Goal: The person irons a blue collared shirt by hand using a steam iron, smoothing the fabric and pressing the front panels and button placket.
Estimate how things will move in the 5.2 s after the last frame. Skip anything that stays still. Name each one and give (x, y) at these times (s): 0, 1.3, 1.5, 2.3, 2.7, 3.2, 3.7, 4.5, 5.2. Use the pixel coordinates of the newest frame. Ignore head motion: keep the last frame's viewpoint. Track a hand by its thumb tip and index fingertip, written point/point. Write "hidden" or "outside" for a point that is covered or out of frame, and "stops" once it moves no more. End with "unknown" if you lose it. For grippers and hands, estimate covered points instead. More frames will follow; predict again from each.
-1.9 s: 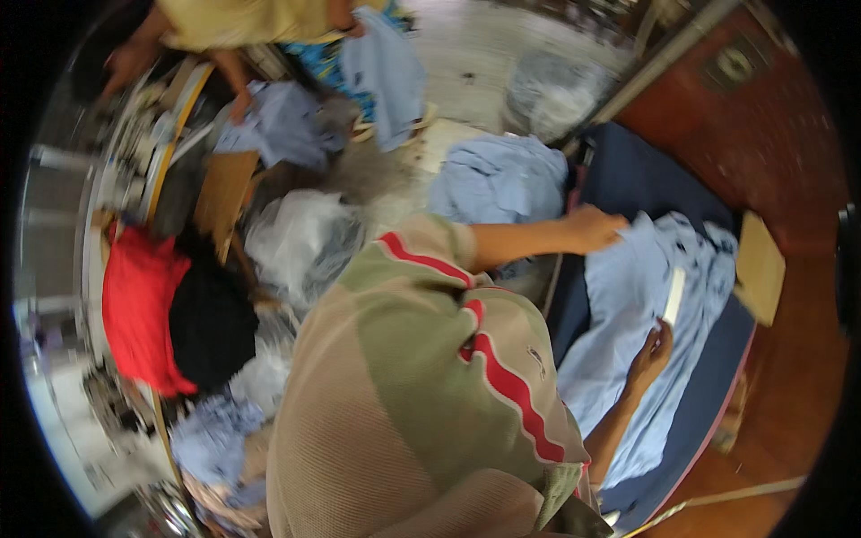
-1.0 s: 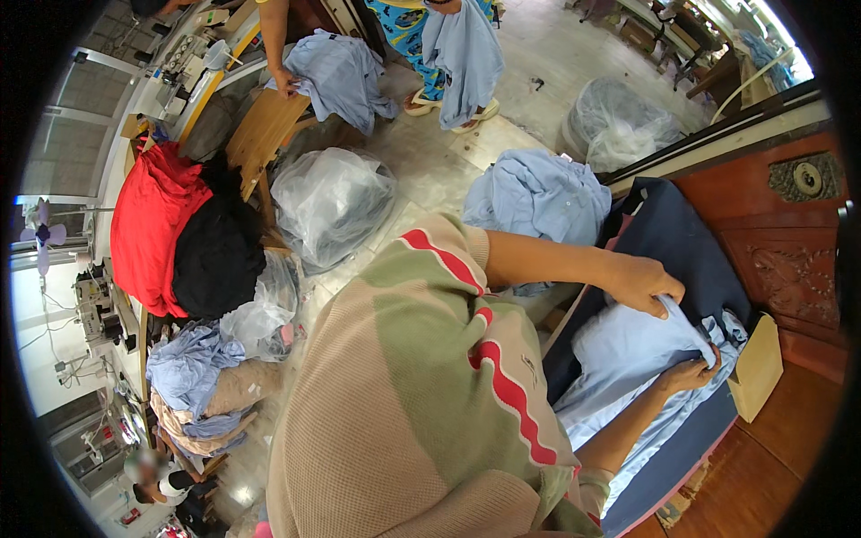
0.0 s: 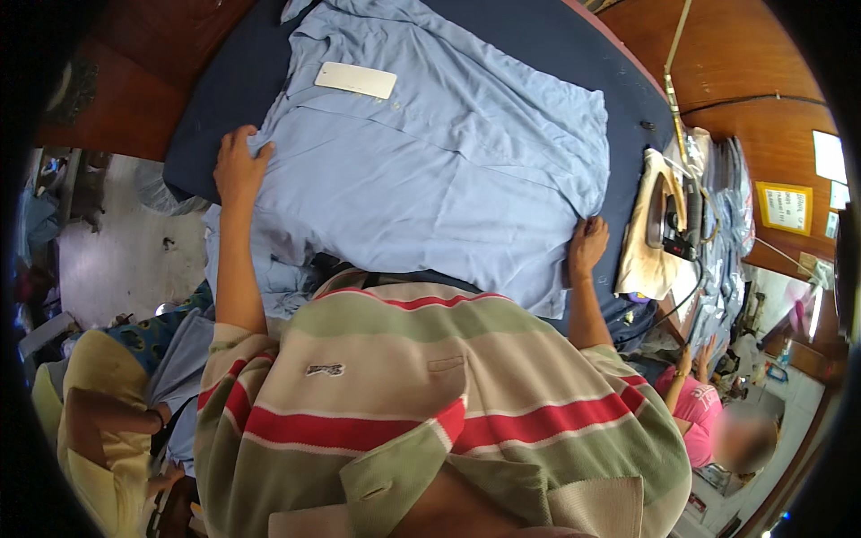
light blue buttoned shirt: (430, 168) (414, 164) (421, 170) (430, 155) (432, 143) (436, 140) (443, 151) (445, 162) (447, 160)
left hand: (268, 147)/(251, 129) (318, 52)/(305, 17) (392, 22)/outside (314, 98)/(295, 73) (260, 178)/(234, 179) (226, 211)/(223, 214) (258, 101)/(243, 90) outside (363, 41)/(364, 16)
right hand: (583, 219)/(589, 221) (589, 108)/(603, 104) (615, 103)/(618, 110) (585, 225)/(599, 230) (581, 287)/(588, 286) (574, 183)/(586, 164) (578, 195)/(597, 173) (599, 186)/(602, 178) (586, 170)/(599, 151)

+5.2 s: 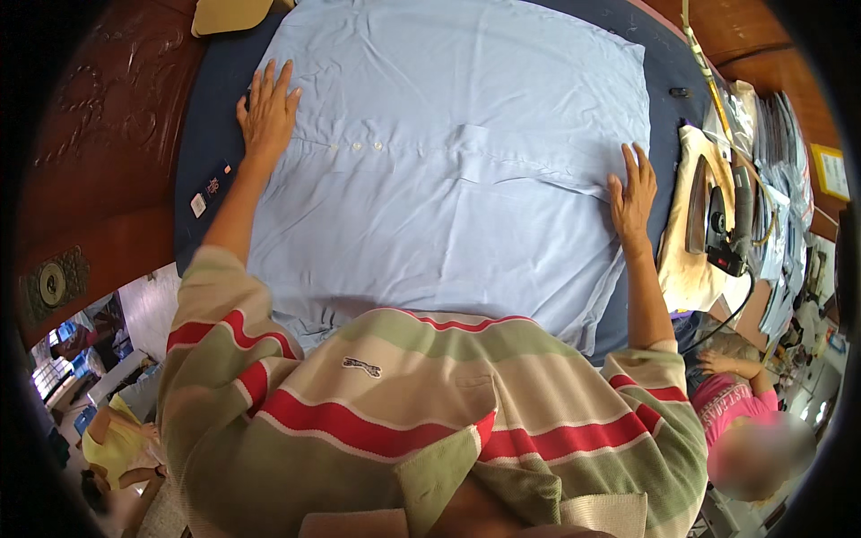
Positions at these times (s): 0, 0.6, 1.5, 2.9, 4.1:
left hand: (304, 94)/(293, 66) (300, 119)/(300, 91) (410, 263)/(399, 227) (327, 352)/(323, 351) (356, 333)/(353, 333)
right hand: (603, 173)/(618, 145) (607, 207)/(625, 178) (611, 318)/(607, 320) (537, 392)/(544, 386) (558, 351)/(542, 339)

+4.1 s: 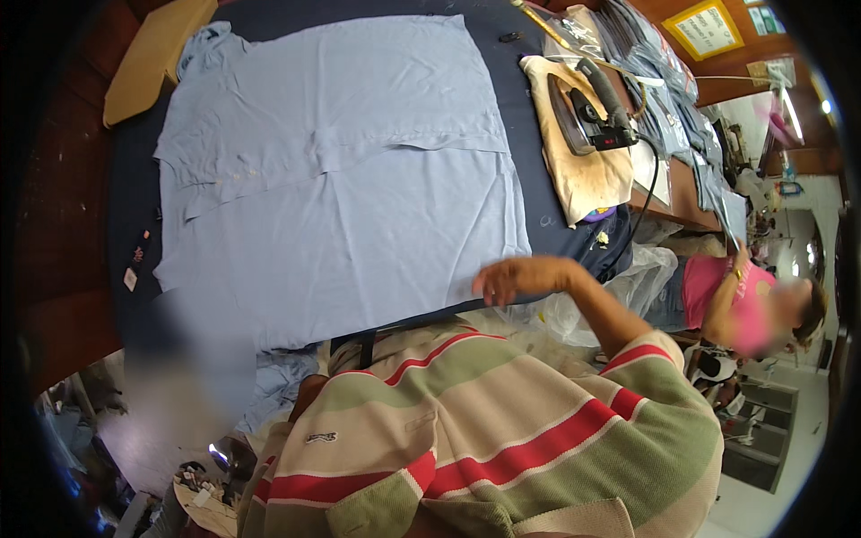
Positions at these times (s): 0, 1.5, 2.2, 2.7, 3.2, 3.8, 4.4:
light blue buttoned shirt: (336, 168) (352, 172) (349, 181) (349, 183) (322, 179) (320, 177) (332, 184)
steam iron: (592, 114) (574, 98) (243, 76) (203, 91) (179, 129) (174, 133) (206, 133)
left hand: (311, 378)/(309, 381) (174, 163)/(162, 159) (173, 132)/(163, 130) (168, 151)/(162, 155) (155, 258)/(143, 267) (162, 287)/(162, 296) (161, 285)/(162, 299)
right hand: (497, 296)/(478, 296) (565, 75)/(569, 60) (210, 66)/(233, 47) (170, 91)/(187, 68) (154, 134)/(156, 111) (144, 135)/(159, 112) (178, 147)/(193, 120)

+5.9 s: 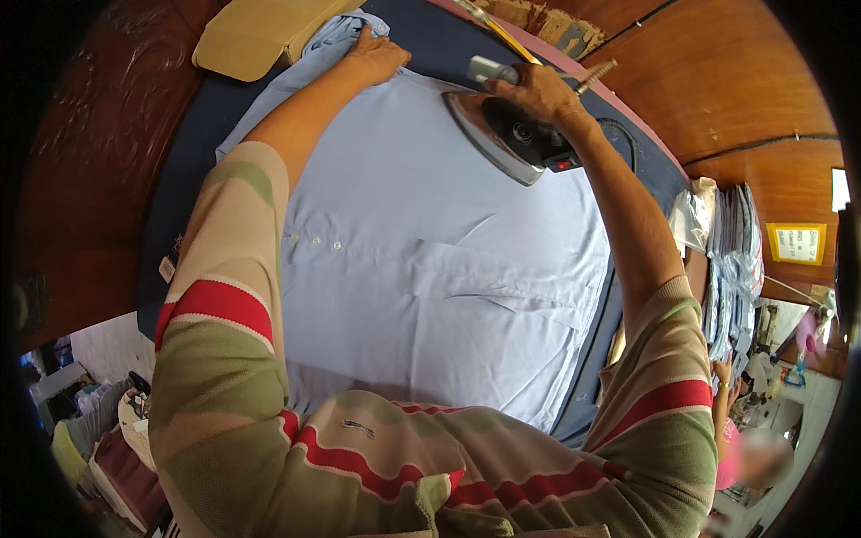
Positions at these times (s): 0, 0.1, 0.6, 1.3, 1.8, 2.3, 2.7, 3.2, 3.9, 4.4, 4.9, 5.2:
light blue buttoned shirt: (424, 256) (422, 255) (397, 257) (394, 259) (356, 267) (357, 264) (355, 261) (356, 278) (331, 296) (333, 291) (352, 285) (356, 284)
steam iron: (511, 130) (486, 124) (358, 130) (285, 136) (263, 145) (277, 144) (280, 130) (272, 176) (262, 195) (294, 175) (306, 168) (315, 174)
left hand: (389, 71)/(398, 65) (386, 70)/(397, 62) (235, 143)/(220, 141) (230, 138)/(225, 137) (195, 276)/(184, 275) (204, 275)/(192, 277) stops
right hand: (486, 86)/(505, 79) (460, 78)/(480, 70) (309, 103)/(343, 83) (231, 121)/(259, 92) (210, 128)/(235, 99) (229, 138)/(241, 104) (233, 123)/(248, 91) (221, 153)/(234, 111) (223, 159)/(247, 128) (250, 135)/(271, 101) (284, 149)/(277, 120) (293, 157)/(287, 125)

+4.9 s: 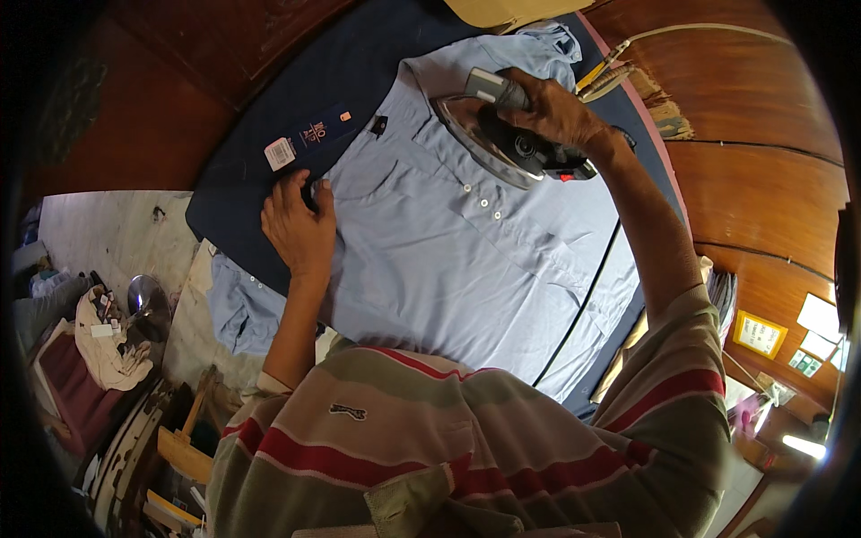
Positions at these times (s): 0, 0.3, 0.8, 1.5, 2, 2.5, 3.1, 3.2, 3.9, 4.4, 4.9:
light blue buttoned shirt: (504, 249) (503, 248) (507, 241) (502, 242) (498, 248) (480, 250) (484, 250) (479, 254) (477, 256) (479, 252) (479, 244)
steam iron: (509, 136) (515, 145) (500, 119) (483, 106) (467, 140) (446, 144) (455, 153) (468, 169) (474, 173) (453, 157) (445, 147)
left hand: (322, 184)/(305, 173) (321, 183)/(304, 174) (321, 183)/(304, 174) (320, 184)/(303, 175) (379, 68)/(382, 56) (400, 57)/(401, 51) (406, 58)/(409, 51) (404, 65)/(408, 59) (401, 71)/(409, 64) (409, 69)/(403, 62) (409, 67)/(407, 58)
right hand: (500, 110)/(496, 78) (508, 122)/(503, 89) (486, 90)/(480, 60) (459, 69)/(461, 34) (443, 91)/(455, 52) (426, 83)/(451, 61) (438, 93)/(464, 71) (449, 105)/(474, 81) (465, 121)/(487, 92) (437, 99)/(463, 75) (433, 91)/(458, 70)

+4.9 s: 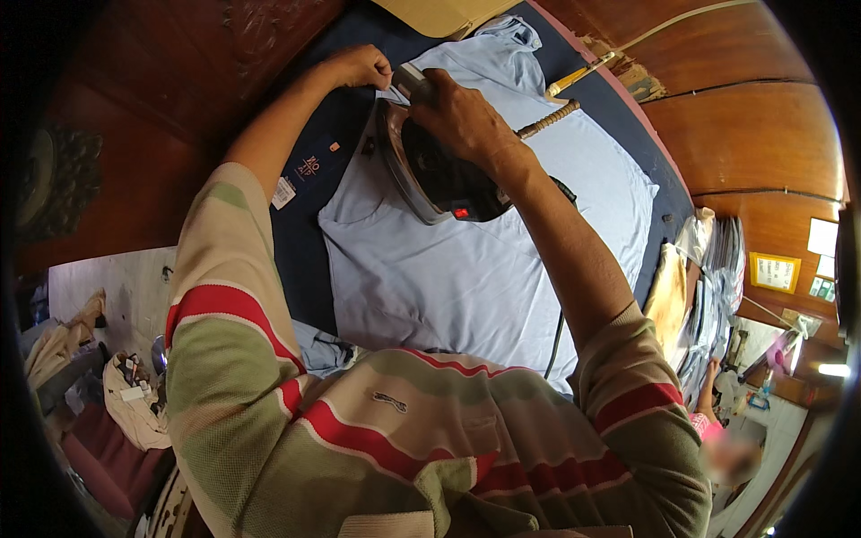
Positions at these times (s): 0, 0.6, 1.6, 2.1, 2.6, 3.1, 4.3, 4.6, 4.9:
light blue buttoned shirt: (484, 242) (491, 234) (502, 245) (491, 256) (489, 257) (498, 237) (497, 230) (495, 237) (506, 245)
steam iron: (433, 157) (431, 140) (501, 147) (469, 180) (468, 176) (572, 213) (619, 167) (591, 136) (579, 201)
left hand: (383, 89)/(379, 80) (379, 57)/(385, 61) (404, 130)/(407, 122) (396, 92)/(402, 90) (404, 90)/(410, 88) (399, 116)/(413, 112) (516, 69)/(504, 66) (512, 65)/(502, 59) (521, 69)/(528, 58)
right hand: (411, 108)/(429, 83) (410, 93)/(417, 64) (471, 103)/(490, 85) (448, 128)/(471, 116) (451, 122)/(474, 114) (575, 178)/(581, 157) (621, 127)/(626, 122) (588, 102)/(592, 96) (572, 184)/(573, 161)

